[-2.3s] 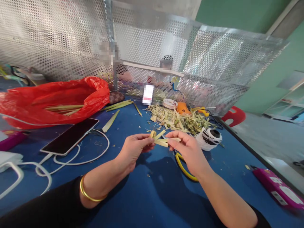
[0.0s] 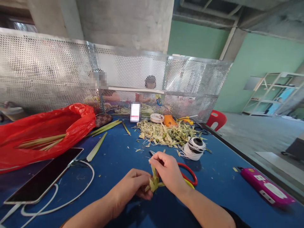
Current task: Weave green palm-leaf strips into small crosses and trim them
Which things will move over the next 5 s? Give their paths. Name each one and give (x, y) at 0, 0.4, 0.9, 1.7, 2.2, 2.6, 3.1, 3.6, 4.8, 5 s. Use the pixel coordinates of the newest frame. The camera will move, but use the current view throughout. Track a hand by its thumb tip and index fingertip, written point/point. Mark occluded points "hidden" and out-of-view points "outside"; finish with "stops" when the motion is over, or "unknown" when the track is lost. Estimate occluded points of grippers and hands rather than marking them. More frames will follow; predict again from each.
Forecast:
woven green palm-leaf cross: (154, 183) (156, 184) (146, 167) (143, 163) (154, 179) (145, 167) (144, 163) (142, 162) (142, 161) (144, 162)
left hand: (154, 181)/(155, 190) (160, 193)/(155, 194) (153, 172)/(151, 173) (148, 166)/(146, 170) (155, 189)/(153, 191) (151, 168)/(150, 173) (148, 166)/(149, 169) (145, 160)/(144, 161) (147, 159)/(145, 165) (147, 160)/(148, 165)
right hand: (151, 159)/(153, 167) (148, 164)/(149, 170) (151, 162)/(150, 167) (150, 168)/(154, 175) (149, 167)/(154, 174) (154, 162)/(151, 160) (147, 174)/(142, 175) (145, 187)/(140, 193) (146, 174)/(149, 182) (150, 158)/(151, 166)

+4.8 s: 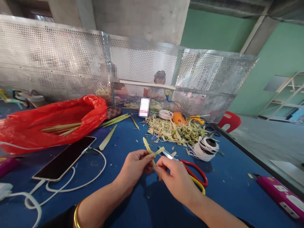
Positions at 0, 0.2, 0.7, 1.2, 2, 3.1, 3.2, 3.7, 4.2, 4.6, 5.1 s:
woven green palm-leaf cross: (153, 155) (155, 157) (158, 164) (159, 171) (156, 160) (163, 179) (162, 176) (154, 159) (153, 154) (155, 157) (156, 159)
left hand: (158, 154)/(155, 160) (159, 155)/(158, 160) (163, 165)/(161, 171) (165, 171)/(159, 180) (158, 153)/(155, 168) (169, 181)/(157, 192) (168, 176)/(161, 188) (160, 158)/(157, 164) (153, 149)/(156, 158) (160, 159)/(159, 158) (159, 160)/(158, 156)
right hand: (157, 169)/(159, 177) (161, 154)/(162, 161) (164, 154)/(166, 161) (157, 161)/(161, 167) (163, 150)/(164, 157) (159, 163)/(167, 172) (160, 160)/(165, 169) (160, 163)/(162, 171) (166, 158)/(162, 158) (158, 169)/(153, 171) (159, 171)/(154, 175)

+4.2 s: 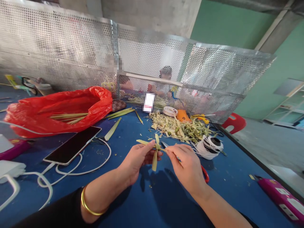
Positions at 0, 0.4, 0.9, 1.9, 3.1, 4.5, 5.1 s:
woven green palm-leaf cross: (157, 147) (159, 150) (160, 151) (165, 162) (167, 170) (156, 151) (156, 150)
left hand: (157, 142)/(160, 150) (164, 152)/(162, 151) (164, 152)/(161, 149) (172, 160)/(168, 166) (173, 174)/(171, 182) (160, 148)/(161, 152) (158, 149)/(159, 152)
right hand: (170, 151)/(166, 151) (161, 161)/(157, 162) (163, 163)/(157, 166) (168, 149)/(165, 155) (162, 157)/(170, 167) (165, 154)/(167, 162) (165, 155)/(166, 163)

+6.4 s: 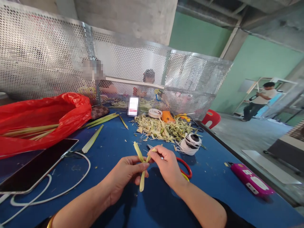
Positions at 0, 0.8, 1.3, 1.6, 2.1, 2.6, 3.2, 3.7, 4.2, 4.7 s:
woven green palm-leaf cross: (144, 163) (141, 157) (143, 158) (143, 158) (145, 164) (147, 169) (144, 161) (140, 155) (149, 173) (144, 160)
left hand: (151, 163)/(152, 162) (144, 156)/(144, 155) (147, 157)/(148, 157) (148, 157)/(146, 157) (150, 165)/(148, 163) (154, 171)/(153, 176) (148, 159)/(149, 160) (143, 154)/(142, 151) (154, 172)/(154, 181) (148, 160)/(149, 169)
right hand: (151, 152)/(149, 156) (147, 159)/(147, 167) (144, 159)/(144, 164) (144, 157)/(139, 161) (147, 155)/(144, 159) (146, 159)/(148, 167) (152, 152)/(153, 158) (143, 165)/(150, 176) (145, 161)/(150, 168) (149, 163)/(146, 170)

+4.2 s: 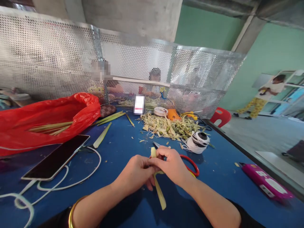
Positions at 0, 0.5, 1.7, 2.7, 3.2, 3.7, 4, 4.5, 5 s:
woven green palm-leaf cross: (155, 168) (149, 155) (151, 153) (153, 155) (153, 154) (150, 153) (149, 154) (153, 155) (153, 153)
left hand: (160, 168)/(159, 176) (153, 155)/(154, 164) (152, 155)/(156, 151) (152, 157)/(158, 154) (153, 154)/(156, 151) (151, 153)/(152, 150) (151, 154)/(152, 151) (155, 160)/(158, 159) (155, 156)/(156, 154)
right hand: (150, 157)/(156, 164) (154, 158)/(152, 165) (150, 166)/(144, 163) (149, 165)/(144, 162) (154, 154)/(156, 160) (155, 154)/(154, 147) (153, 156)/(149, 159) (158, 152)/(159, 158) (154, 151)/(159, 161)

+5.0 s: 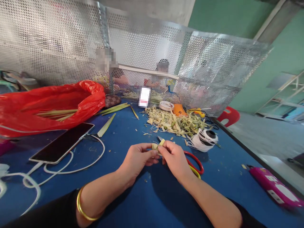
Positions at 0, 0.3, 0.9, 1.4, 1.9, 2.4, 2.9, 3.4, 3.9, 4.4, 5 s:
woven green palm-leaf cross: (157, 146) (153, 143) (154, 145) (151, 143) (157, 148) (152, 141) (156, 147) (156, 147) (156, 148) (155, 148) (159, 159)
left hand: (160, 150)/(160, 148) (156, 144)/(156, 146) (157, 145)/(155, 143) (154, 141)/(153, 139) (161, 150)/(161, 144) (151, 144)/(152, 140) (159, 147)/(157, 146) (159, 148)/(155, 147) (158, 149)/(156, 147) (156, 150)/(156, 148) (157, 163)/(160, 168)
right hand: (159, 145)/(163, 155) (159, 148)/(155, 147) (159, 150)/(159, 155) (161, 144)/(166, 138) (163, 142)/(163, 149) (164, 143)/(158, 137) (161, 144)/(161, 147) (161, 146)/(160, 148) (159, 147)/(161, 148) (160, 148)/(159, 142) (161, 147)/(162, 152)

